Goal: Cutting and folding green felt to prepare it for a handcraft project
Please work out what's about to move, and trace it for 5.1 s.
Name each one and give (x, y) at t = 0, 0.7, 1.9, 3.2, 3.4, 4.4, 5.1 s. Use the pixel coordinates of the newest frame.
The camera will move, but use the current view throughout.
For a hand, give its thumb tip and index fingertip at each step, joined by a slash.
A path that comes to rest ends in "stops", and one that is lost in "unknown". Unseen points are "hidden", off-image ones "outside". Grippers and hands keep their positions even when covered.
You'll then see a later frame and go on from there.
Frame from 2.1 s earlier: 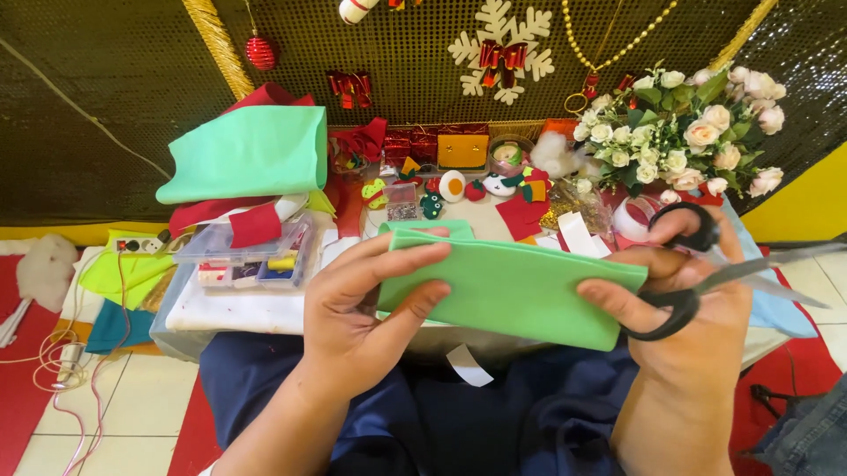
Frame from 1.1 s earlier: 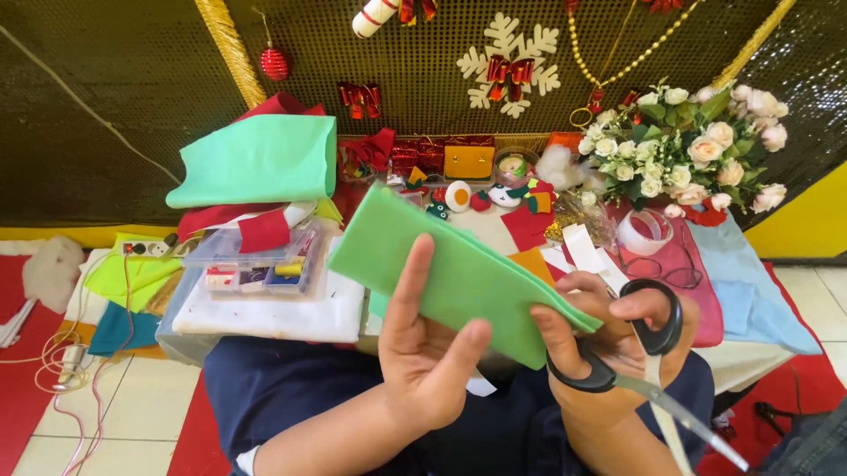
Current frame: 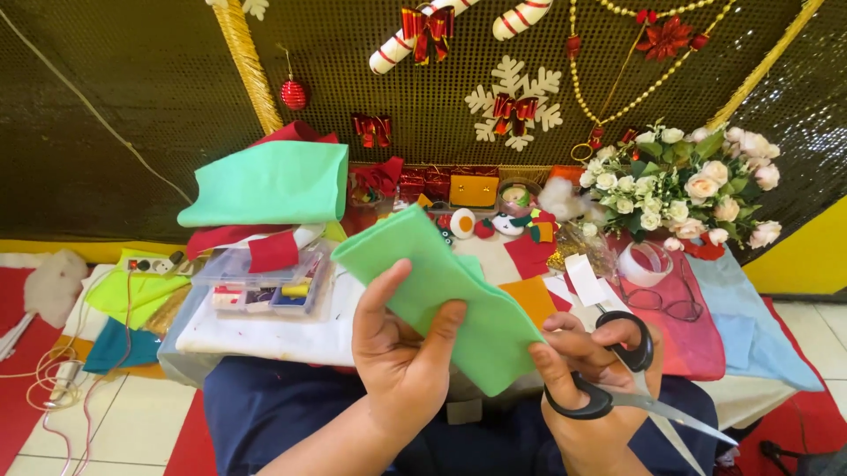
folded green felt piece: (443, 294) (498, 317) (520, 328) (483, 320) (478, 320) (451, 327) (450, 327)
black-handled scissors: (643, 397) (673, 296) (723, 309) (648, 366) (655, 375) (555, 361) (555, 361)
left hand: (458, 316)/(411, 270) (503, 341)/(487, 300) (514, 352)/(504, 278) (504, 348)/(522, 311) (504, 344)/(513, 310) (480, 358)/(470, 331) (483, 357)/(476, 332)
right hand: (538, 353)/(600, 334) (545, 322)/(613, 260) (572, 290)/(658, 253) (553, 350)/(621, 294) (558, 355)/(625, 300) (534, 424)/(590, 368) (547, 417)/(606, 376)

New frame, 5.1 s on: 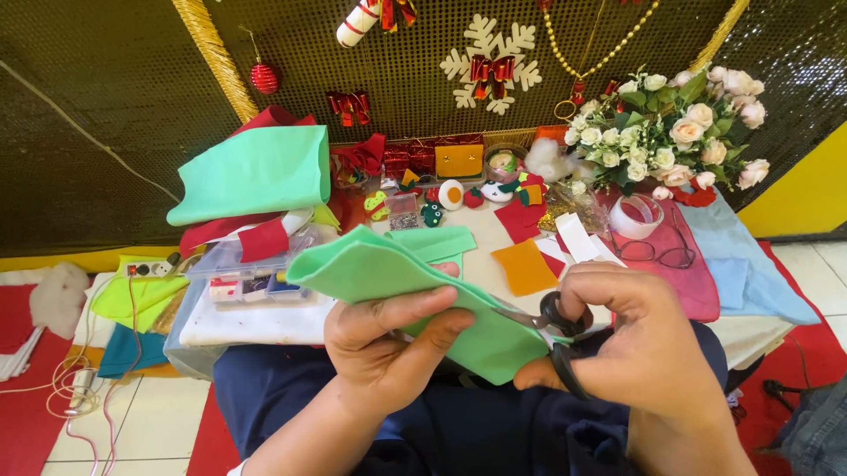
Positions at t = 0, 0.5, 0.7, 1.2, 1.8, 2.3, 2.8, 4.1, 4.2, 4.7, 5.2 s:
folded green felt piece: (430, 297) (436, 299) (438, 300) (439, 301) (442, 301) (444, 301) (446, 302) (453, 303) (453, 303) (431, 271) (442, 285)
black-handled scissors: (540, 323) (539, 317) (534, 322) (537, 317) (533, 315) (531, 312) (530, 310) (525, 308) (525, 309) (615, 310) (625, 282)
left hand: (466, 325)/(454, 300) (471, 326)/(463, 304) (477, 327)/(470, 303) (482, 331)/(473, 308) (483, 331)/(476, 311) (484, 329)/(480, 311) (486, 330)/(485, 311) (491, 331)/(494, 312) (491, 334)/(491, 311) (459, 296)/(423, 234) (478, 310)/(452, 252)
right hand: (536, 378)/(590, 332) (533, 370)/(595, 333) (519, 388)/(578, 330) (529, 372)/(594, 332) (524, 372)/(590, 332) (521, 369)/(590, 331) (518, 368)/(588, 330) (511, 365)/(582, 333) (515, 360)/(582, 335) (533, 331)/(583, 266) (534, 297)/(595, 234)

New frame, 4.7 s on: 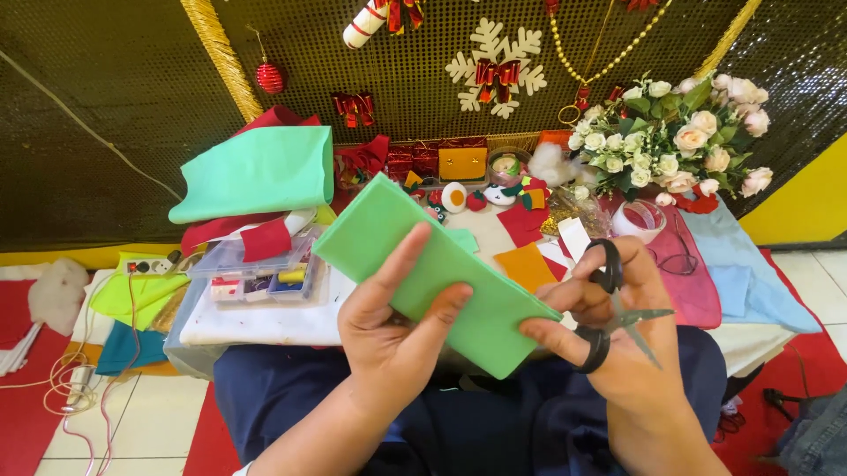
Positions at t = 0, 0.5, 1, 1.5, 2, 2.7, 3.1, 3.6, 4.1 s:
folded green felt piece: (437, 275) (447, 289) (436, 273) (433, 259) (429, 251) (430, 253) (445, 268) (449, 284) (450, 262)
black-handled scissors: (619, 316) (629, 288) (585, 292) (593, 315) (607, 317) (600, 321) (591, 314) (588, 336) (611, 343)
left hand: (464, 300)/(429, 238) (483, 314)/(458, 256) (466, 295)/(436, 238) (476, 306)/(460, 255) (484, 310)/(464, 252) (476, 311)/(459, 257) (475, 322)/(466, 265) (463, 302)/(430, 222) (487, 325)/(472, 263)
right hand: (537, 336)/(587, 272) (538, 302)/(600, 241) (524, 332)/(567, 261) (523, 320)/(582, 265) (526, 313)/(591, 269) (525, 315)/(589, 271) (518, 325)/(577, 267) (521, 333)/(579, 281) (532, 328)/(606, 277)

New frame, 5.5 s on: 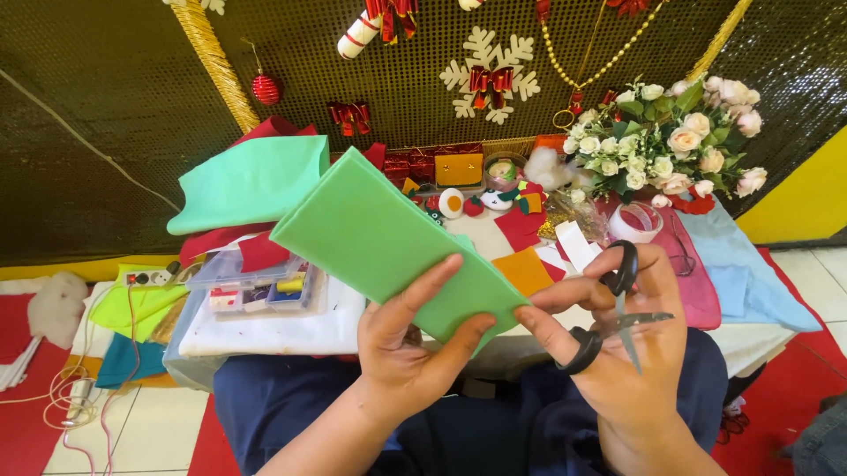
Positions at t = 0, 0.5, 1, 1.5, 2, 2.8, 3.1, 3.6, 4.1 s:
folded green felt piece: (401, 251) (374, 250) (372, 254) (370, 255) (370, 255) (376, 267) (384, 271) stops
black-handled scissors: (619, 321) (560, 337) (535, 329) (533, 328) (535, 327) (531, 332) (530, 335) (541, 334) (523, 339)
left hand: (484, 323)/(461, 264) (457, 325)/(418, 257) (461, 330)/(423, 265) (461, 331)/(426, 266) (458, 329)/(423, 267) (465, 343)/(433, 282) (472, 349)/(442, 287) stops
right hand: (532, 328)/(601, 269) (523, 384)/(540, 308) (509, 391)/(556, 344) (511, 387)/(565, 345) (515, 382)/(580, 349) (507, 395)/(576, 355) (501, 404)/(571, 355) (509, 400)/(568, 352) (495, 409)/(567, 358)

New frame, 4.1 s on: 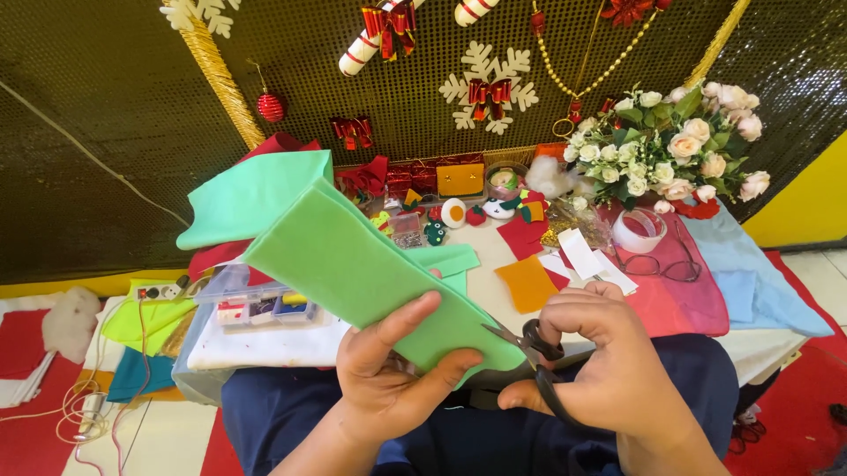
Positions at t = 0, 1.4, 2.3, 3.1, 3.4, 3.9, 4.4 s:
folded green felt piece: (384, 284) (397, 288) (397, 287) (450, 319) (474, 343) (488, 336) (487, 341)
black-handled scissors: (524, 345) (522, 339) (517, 328) (605, 327) (547, 349) (587, 321) (611, 312)
left hand: (472, 359)/(440, 300) (480, 363)/(455, 309) (480, 360)/(457, 308) (421, 340)/(364, 318) (490, 348)/(487, 320) (478, 312)/(473, 310) (468, 312)/(459, 309)
right hand: (497, 416)/(568, 364) (492, 405)/(563, 361) (496, 389)/(560, 356) (543, 332)/(586, 262) (529, 342)/(546, 277) (527, 336)/(573, 264) (541, 336)/(585, 265)

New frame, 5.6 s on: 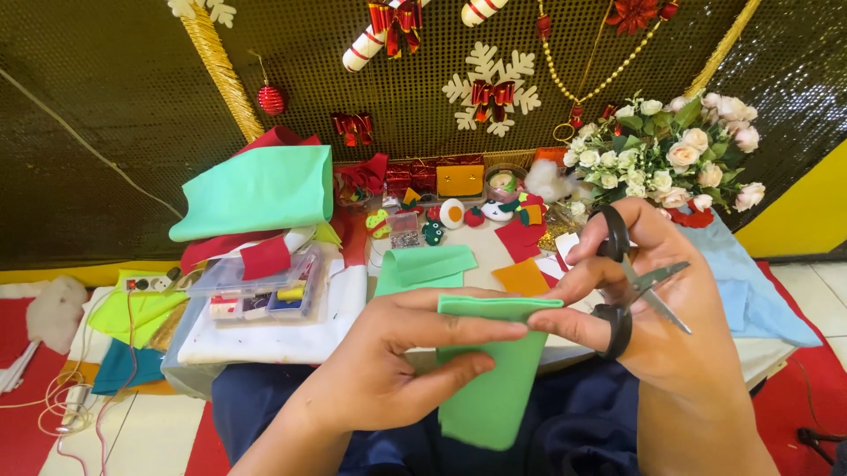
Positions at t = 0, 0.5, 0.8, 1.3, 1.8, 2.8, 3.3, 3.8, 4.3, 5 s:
black-handled scissors: (635, 287) (655, 260) (647, 253) (598, 307) (587, 313) (584, 316) (586, 319) stops
right hand: (556, 326)/(590, 244) (557, 321)/(589, 242) (561, 332)/(575, 244) (609, 384)/(645, 298) (604, 393)/(644, 300) (603, 393)/(662, 312) (605, 400)/(661, 313) (607, 407)/(658, 312) (602, 412)/(650, 316) (603, 410)/(656, 313)

